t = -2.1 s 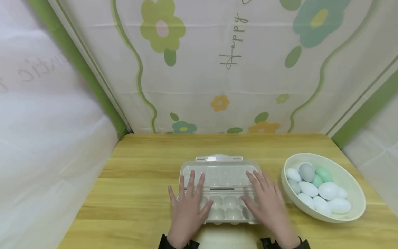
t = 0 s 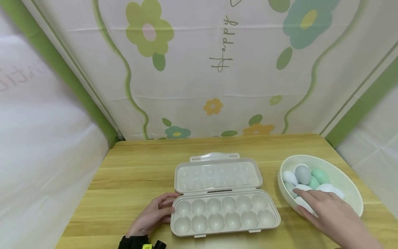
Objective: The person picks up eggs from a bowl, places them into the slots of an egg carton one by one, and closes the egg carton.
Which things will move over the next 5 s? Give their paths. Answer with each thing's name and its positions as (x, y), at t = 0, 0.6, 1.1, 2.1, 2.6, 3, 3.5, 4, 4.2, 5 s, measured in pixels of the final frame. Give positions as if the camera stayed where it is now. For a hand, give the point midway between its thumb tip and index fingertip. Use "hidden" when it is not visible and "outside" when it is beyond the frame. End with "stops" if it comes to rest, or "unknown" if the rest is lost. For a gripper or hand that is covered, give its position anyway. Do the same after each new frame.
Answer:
gray egg: (303, 174) (303, 174) (303, 174) (300, 175) (300, 176) (302, 176) (300, 174) (289, 169) (277, 171) hidden
right hand: (298, 202) (308, 190) (308, 187) (302, 178) (303, 179) (303, 180) (302, 178) (288, 173) (277, 176) (209, 199)

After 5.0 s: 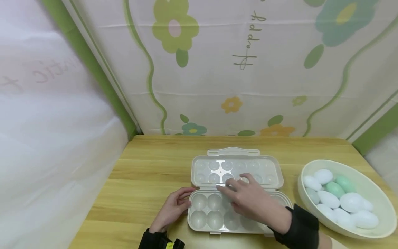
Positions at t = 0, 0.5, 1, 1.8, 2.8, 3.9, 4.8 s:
right hand: (225, 198) (203, 204) (198, 206) (197, 204) (197, 204) (226, 181) (262, 168)

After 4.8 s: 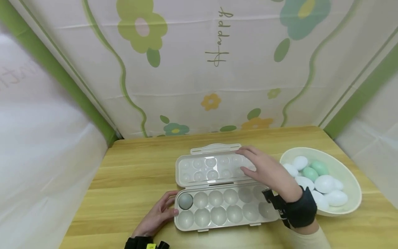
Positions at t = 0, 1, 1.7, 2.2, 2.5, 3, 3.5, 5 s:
white egg: (325, 183) (325, 183) (325, 183) (325, 183) (325, 183) (323, 184) (324, 183) (313, 167)
right hand: (239, 161) (298, 154) (322, 160) (323, 172) (324, 175) (325, 177) (322, 181) (309, 167)

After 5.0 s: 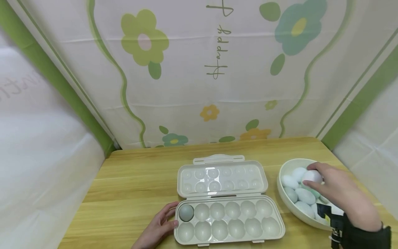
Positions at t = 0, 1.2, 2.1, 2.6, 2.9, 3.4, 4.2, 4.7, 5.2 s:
white egg: (312, 178) (254, 187) (217, 205) (200, 213) (200, 214) (199, 214) (199, 214) (202, 212) (202, 212)
right hand: (308, 179) (251, 189) (217, 208) (202, 216) (199, 216) (197, 217) (198, 216) (214, 206) (246, 200)

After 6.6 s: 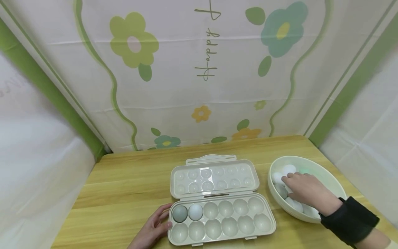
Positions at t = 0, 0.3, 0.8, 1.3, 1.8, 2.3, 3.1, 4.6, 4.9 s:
white egg: (290, 190) (290, 190) (287, 188) (285, 188) (287, 190) (290, 190) (289, 182) (245, 191) (235, 200)
right hand: (290, 192) (292, 193) (292, 192) (293, 192) (296, 193) (298, 194) (294, 187) (247, 196) (236, 203)

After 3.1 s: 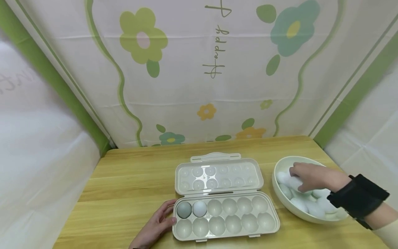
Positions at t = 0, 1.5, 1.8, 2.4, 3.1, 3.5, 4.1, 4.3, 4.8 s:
white egg: (296, 183) (252, 189) (240, 198) (222, 204) (216, 205) stops
right hand: (299, 187) (252, 194) (241, 201) (222, 206) (218, 208) stops

